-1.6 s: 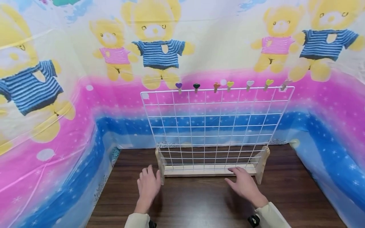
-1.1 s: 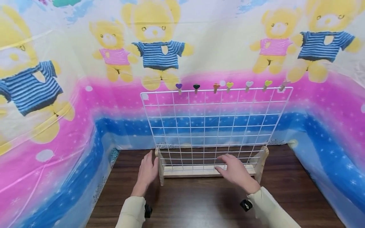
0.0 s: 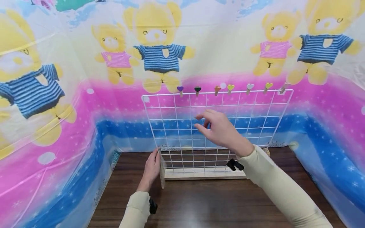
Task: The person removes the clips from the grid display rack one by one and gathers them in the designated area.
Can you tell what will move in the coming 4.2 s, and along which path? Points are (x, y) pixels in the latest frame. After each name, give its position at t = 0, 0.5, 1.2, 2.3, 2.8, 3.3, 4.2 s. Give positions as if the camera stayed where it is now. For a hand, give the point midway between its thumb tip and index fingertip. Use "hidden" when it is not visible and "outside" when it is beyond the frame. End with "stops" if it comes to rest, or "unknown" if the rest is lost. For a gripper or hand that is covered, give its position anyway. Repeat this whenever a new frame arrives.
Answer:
purple heart clip: (180, 90) (180, 90) (180, 90) (180, 90) (186, 110) (189, 140) (191, 181)
right hand: (191, 123) (179, 98) (174, 91) (175, 92) (181, 110) (184, 140) (187, 177)

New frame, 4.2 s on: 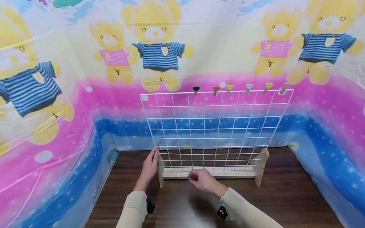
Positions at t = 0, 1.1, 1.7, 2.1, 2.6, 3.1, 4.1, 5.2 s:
purple heart clip: (189, 181) (188, 194) stops
right hand: (185, 177) (184, 190) (183, 187) (183, 187) (183, 186) (186, 180) (193, 150) (192, 94)

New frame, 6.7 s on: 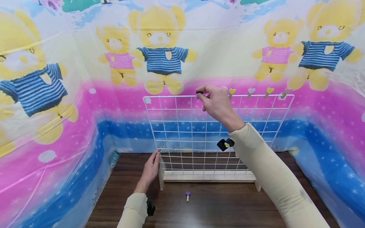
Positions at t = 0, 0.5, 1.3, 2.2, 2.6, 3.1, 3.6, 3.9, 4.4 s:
dark green heart clip: (199, 94) (199, 93) (198, 99) (199, 149) (197, 169) (198, 183) (198, 191) (198, 195) (197, 198)
right hand: (191, 95) (191, 94) (190, 101) (192, 149) (191, 167) (192, 180) (192, 187) (192, 190) (191, 193)

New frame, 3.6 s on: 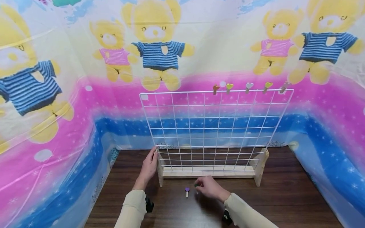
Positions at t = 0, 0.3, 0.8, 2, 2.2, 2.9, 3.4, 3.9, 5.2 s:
right hand: (191, 183) (191, 186) (191, 189) (190, 186) (190, 186) (196, 177) (197, 169) (200, 162) (205, 146)

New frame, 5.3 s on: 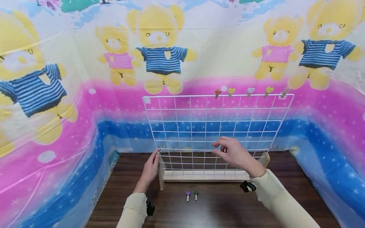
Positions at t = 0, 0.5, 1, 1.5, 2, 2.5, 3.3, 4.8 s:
orange heart clip: (218, 93) (218, 93) (218, 93) (218, 93) (217, 94) (217, 94) (217, 99) (212, 172)
right hand: (207, 148) (208, 135) (209, 114) (209, 92) (208, 91) (209, 93) (210, 97) (205, 167)

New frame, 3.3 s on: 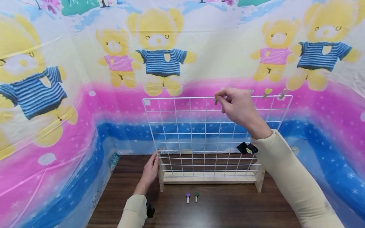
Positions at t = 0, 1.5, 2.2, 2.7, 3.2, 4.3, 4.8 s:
orange heart clip: (217, 100) (212, 173) (209, 190) (205, 196) stops
right hand: (209, 99) (205, 169) (202, 185) (200, 188) stops

